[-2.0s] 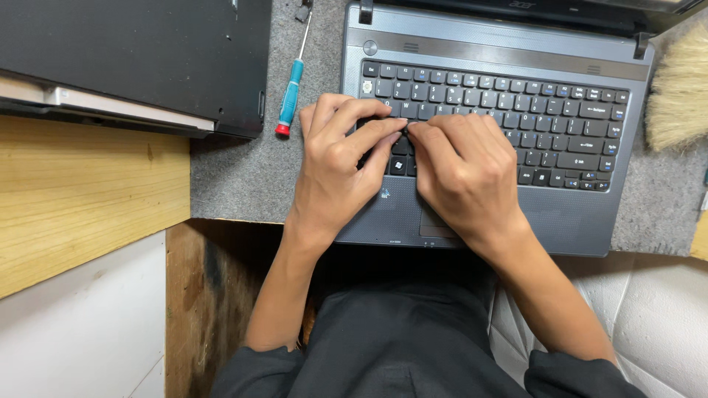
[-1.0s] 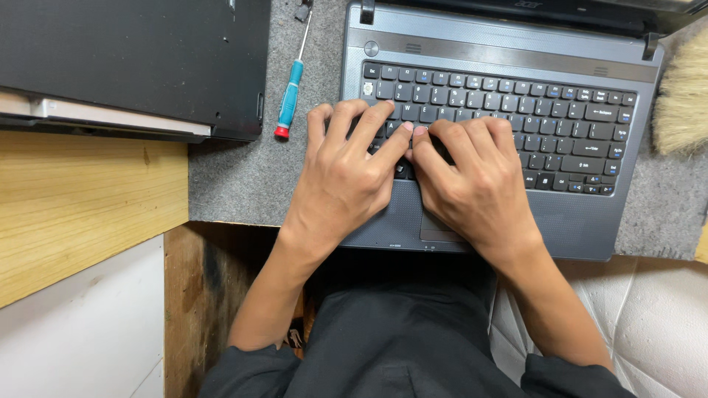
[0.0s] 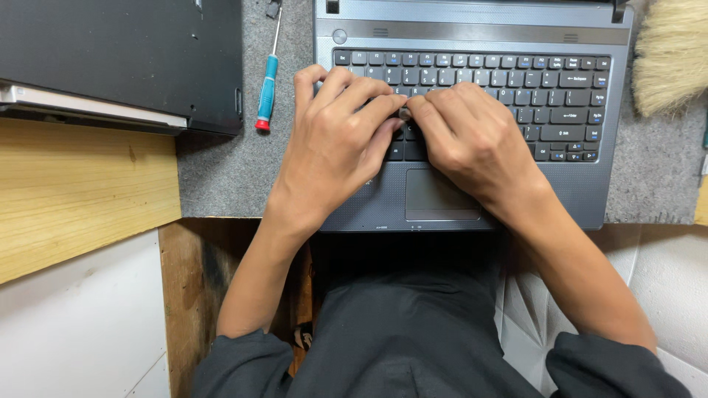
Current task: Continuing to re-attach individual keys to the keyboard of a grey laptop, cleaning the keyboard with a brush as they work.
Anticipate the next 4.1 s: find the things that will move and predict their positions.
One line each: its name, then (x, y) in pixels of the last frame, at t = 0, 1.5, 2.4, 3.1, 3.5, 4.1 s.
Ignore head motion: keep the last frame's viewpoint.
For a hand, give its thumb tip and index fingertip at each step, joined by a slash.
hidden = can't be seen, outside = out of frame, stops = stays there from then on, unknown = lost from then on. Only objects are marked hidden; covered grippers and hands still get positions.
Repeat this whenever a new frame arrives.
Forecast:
paintbrush with orange handle: (675, 55) (450, 102) outside (670, 51) stops
black keycap: (404, 112) (355, 40) (412, 89) (417, 98) (400, 112) (402, 110)
left hand: (397, 123)/(403, 110) (348, 53)/(349, 50) (403, 93)/(413, 90) (412, 104)/(419, 102) (381, 89)/(395, 87) (386, 111)/(393, 111)
right hand: (423, 104)/(419, 112) (428, 132)/(438, 100) outside (422, 105)/(425, 108) (414, 113)/(408, 121) (411, 120)/(412, 121)

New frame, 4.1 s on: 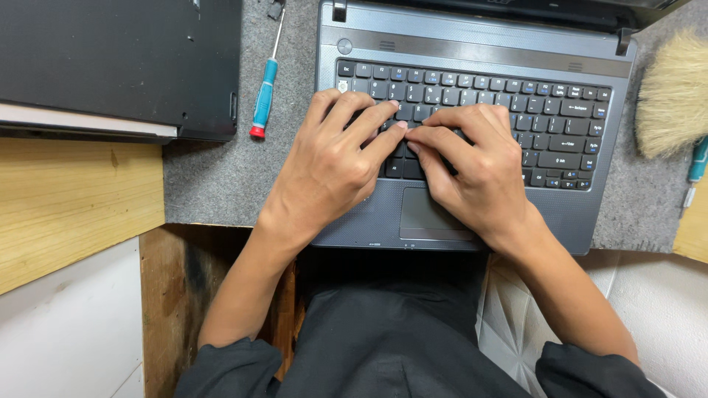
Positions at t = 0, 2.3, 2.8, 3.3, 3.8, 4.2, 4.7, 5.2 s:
paintbrush with orange handle: (675, 94) (471, 130) (480, 106) (617, 125) outside stops
black keycap: hidden hidden (440, 11) (435, 53) (453, 85) (455, 101) (422, 132) (422, 137)
left hand: (391, 131)/(398, 131) (417, 8)/(387, 21) (428, 27)/(414, 25) (413, 63)/(409, 61) (431, 100)/(428, 93) (447, 111)/(442, 110) (426, 132)/(429, 102) (424, 136)/(432, 94)
right hand: (415, 139)/(416, 141) (437, 150)/(440, 123) (446, 126)/(457, 97) (572, 133)/(614, 106) outside (463, 104)/(464, 107) (436, 136)/(431, 144) (439, 145)/(433, 142)

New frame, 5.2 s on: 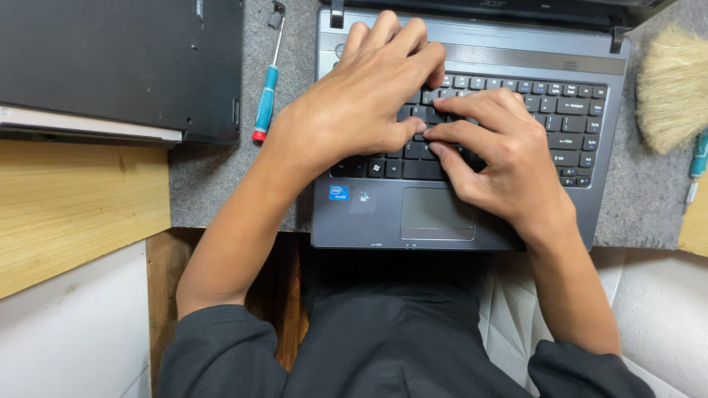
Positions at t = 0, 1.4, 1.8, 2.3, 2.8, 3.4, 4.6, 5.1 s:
paintbrush with orange handle: (675, 88) (700, 79) (664, 151) (451, 131) (432, 147) (446, 156) outside outside
black keycap: hidden hidden hidden (430, 13) (450, 30) (451, 25) (472, 119) (443, 134)
left hand: (423, 135)/(429, 93) (431, 126)/(428, 157) (441, 119)/(433, 124) (422, 17)/(402, 33) (441, 31)/(434, 31) (437, 33)/(427, 37) (462, 131)/(455, 126) (446, 133)/(462, 90)
right hand: (437, 143)/(431, 140) (700, 86)/(672, 97) (622, 160)/(677, 124) (443, 144)/(467, 123) (441, 150)/(450, 134) (442, 158)/(449, 137) (478, 125)/(482, 122) (465, 142)/(448, 143)

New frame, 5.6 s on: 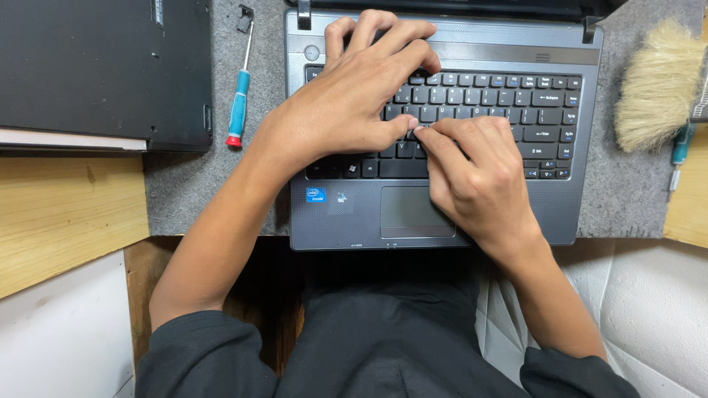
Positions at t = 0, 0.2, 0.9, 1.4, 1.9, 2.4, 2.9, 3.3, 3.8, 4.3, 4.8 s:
paintbrush with orange handle: (673, 88) (673, 88) (673, 88) (673, 88) (673, 88) (673, 88) (673, 88) (673, 88) (673, 88) (673, 88) outside
left hand: (413, 133)/(429, 86) (410, 134)/(426, 86) (400, 123)/(432, 88) (433, 142)/(424, 120) (430, 134)/(419, 131) (430, 133)/(417, 132) (430, 134)/(421, 133) (431, 136)/(424, 139) (432, 139)/(423, 142) (427, 135)/(427, 129) (459, 108)/(461, 114)
right hand: (435, 141)/(420, 136) (435, 142)/(420, 136) (478, 130)/(467, 126) (527, 114)/(501, 113) (540, 110)/(518, 108) (580, 102)/(560, 92) (580, 100)/(559, 92) (582, 106)/(562, 99) (586, 116)/(563, 107) (620, 110)/(607, 99) (706, 93)/outside

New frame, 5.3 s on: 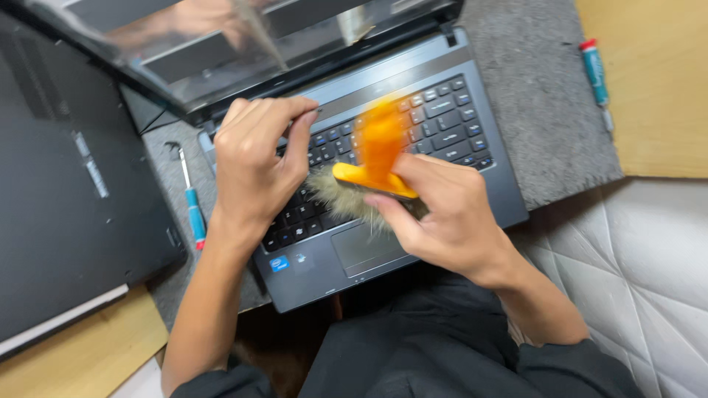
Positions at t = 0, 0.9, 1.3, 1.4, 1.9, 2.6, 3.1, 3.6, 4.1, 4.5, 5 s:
paintbrush with orange handle: (374, 177) (364, 173) (562, 31) (554, 39) (554, 39) (554, 39) (554, 39) (554, 39) (554, 39) (554, 39) (572, 25)
black keycap: (317, 111) (290, 113) (320, 139) (322, 143) (325, 162) (335, 181) (336, 183) (341, 181) hidden hidden hidden
left hand: (306, 118)/(315, 119) (290, 128)/(283, 138) (322, 151)/(306, 158) (333, 155)/(312, 155) (335, 181)/(335, 151) (330, 179)/(332, 155) (332, 185)/(331, 157) (337, 182)/(331, 159) (347, 190)/(352, 176) (360, 172)/(361, 178) (359, 169)/(349, 180)
right hand: (386, 182)/(385, 154) (368, 188)/(367, 152) (555, 53)/(621, 15) (582, 66)/(633, 53) (344, 168)/(335, 169) (351, 184)/(342, 193) (358, 189)/(353, 198) (356, 188)/(353, 192) (424, 121)/(407, 126) (450, 107)/(431, 107) (583, 26)/(652, 40)

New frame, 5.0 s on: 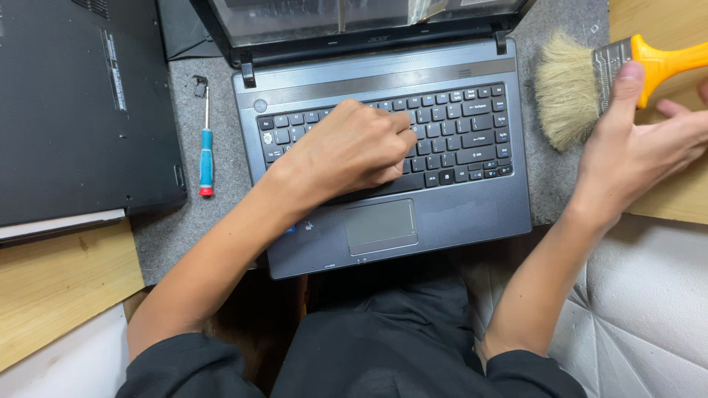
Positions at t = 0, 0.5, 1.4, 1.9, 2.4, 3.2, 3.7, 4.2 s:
paintbrush with orange handle: (617, 73) (419, 145) (617, 71) (608, 70) (608, 70) (608, 70) (608, 70) (610, 79)
black keycap: hidden (379, 78) (392, 97) (410, 138) (391, 153) (393, 151) hidden hidden
left hand: (395, 149)/(382, 158) (377, 74)/(372, 88) (388, 96)/(382, 106) (414, 151)/(394, 149) (391, 152)/(383, 139) (387, 150)/(390, 135) (405, 146)/(394, 155) (406, 133)/(392, 150)
right hand: (632, 74)/(686, 102) (427, 148)/(454, 123) (612, 76)/(642, 61) (419, 142)/(417, 144) (411, 153)/(398, 161) (415, 160)/(404, 156) (649, 122)/(671, 102) (591, 85)/(622, 111)

